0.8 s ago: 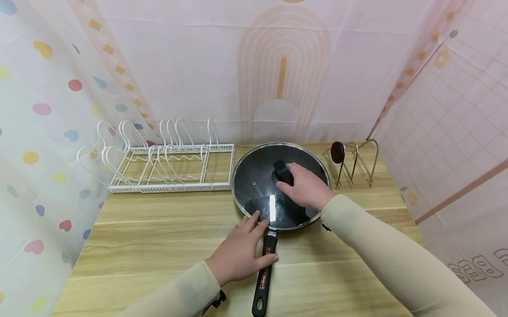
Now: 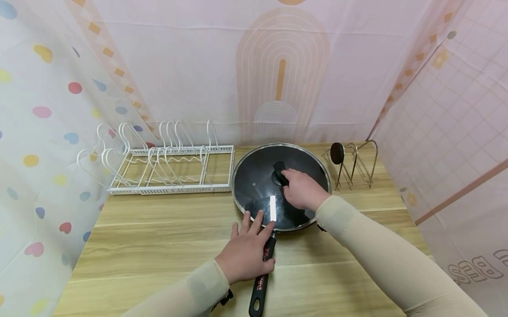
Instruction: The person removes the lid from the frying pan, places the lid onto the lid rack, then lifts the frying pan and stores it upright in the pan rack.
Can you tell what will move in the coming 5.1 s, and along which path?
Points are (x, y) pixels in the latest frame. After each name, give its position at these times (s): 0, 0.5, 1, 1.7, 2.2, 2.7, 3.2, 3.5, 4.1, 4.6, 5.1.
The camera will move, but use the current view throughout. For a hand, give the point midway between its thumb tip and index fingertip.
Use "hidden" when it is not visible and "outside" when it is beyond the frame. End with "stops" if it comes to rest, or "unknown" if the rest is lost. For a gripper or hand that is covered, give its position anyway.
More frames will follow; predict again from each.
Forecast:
glass lid with black handle: (281, 186) (282, 186) (282, 185) (284, 183) (285, 181) (285, 181) (285, 181) (285, 181) (286, 181) (289, 176) (299, 165)
black frying pan: (281, 195) (282, 195) (283, 193) (284, 191) (284, 189) stops
right hand: (271, 178) (271, 178) (269, 176) (268, 174) (268, 172) (268, 171) (271, 170) (266, 174) (265, 174) (269, 170) (276, 163)

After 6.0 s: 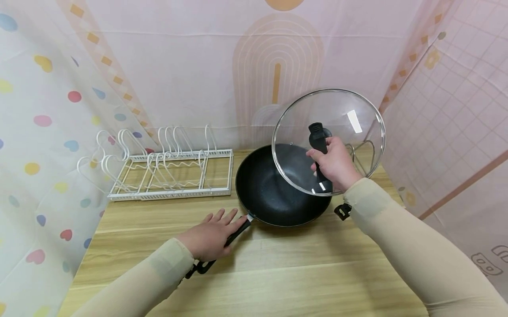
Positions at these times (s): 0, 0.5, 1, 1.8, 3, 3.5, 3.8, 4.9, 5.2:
glass lid with black handle: (329, 142) (349, 129) (367, 120) (380, 117) (399, 113) (401, 112) (402, 112) (403, 117) (401, 120)
right hand: (301, 147) (317, 139) (331, 134) (342, 131) (354, 129) (356, 129) (356, 130) (357, 133) (357, 134)

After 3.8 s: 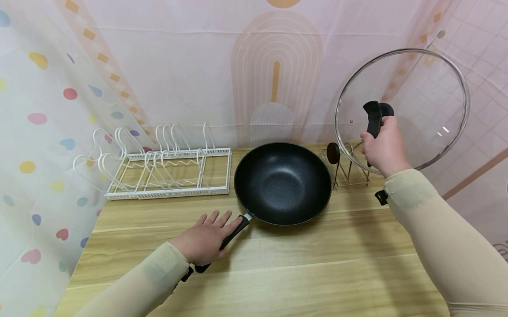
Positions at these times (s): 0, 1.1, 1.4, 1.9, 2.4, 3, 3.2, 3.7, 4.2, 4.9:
glass lid with black handle: (402, 111) (402, 116) (401, 119) (400, 121) (401, 123) (402, 126) (401, 128) (398, 132) (397, 136) (394, 140)
right hand: (356, 129) (356, 132) (356, 134) (355, 135) (356, 137) (357, 140) (357, 140) (355, 144) (356, 147) (354, 150)

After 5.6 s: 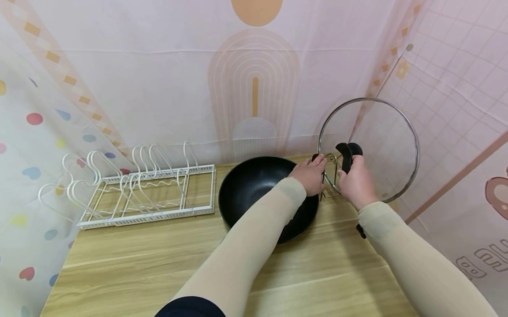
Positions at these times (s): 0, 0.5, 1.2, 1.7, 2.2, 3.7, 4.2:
glass lid with black handle: (369, 151) (364, 155) (363, 155) (361, 154) (357, 153) (347, 148) (349, 148)
right hand: (333, 163) (330, 167) (329, 167) (327, 167) (324, 165) (315, 163) (317, 164)

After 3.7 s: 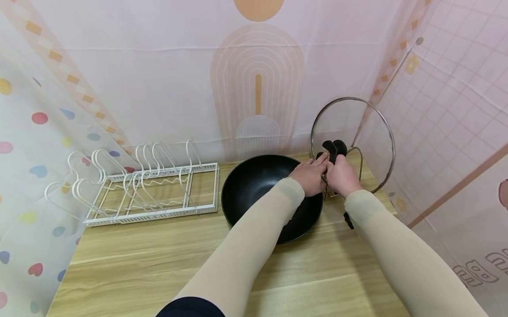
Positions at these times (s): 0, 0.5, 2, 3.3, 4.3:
glass lid with black handle: (352, 146) (354, 146) (362, 151) (358, 150) (357, 151)

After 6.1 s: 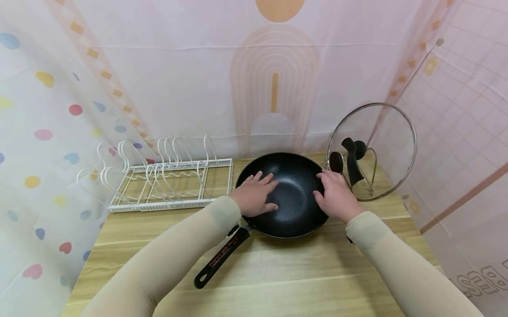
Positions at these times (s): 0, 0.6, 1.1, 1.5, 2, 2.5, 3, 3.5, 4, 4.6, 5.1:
black frying pan: (283, 195) (283, 195) (283, 195) (283, 195) (283, 195) (282, 195) (282, 195) (282, 195) (280, 189) (281, 185) (282, 185)
right hand: (304, 183) (306, 187) (306, 189) (306, 193) (308, 194) (312, 194) (311, 192) (311, 190) (309, 185) (308, 181) (307, 188)

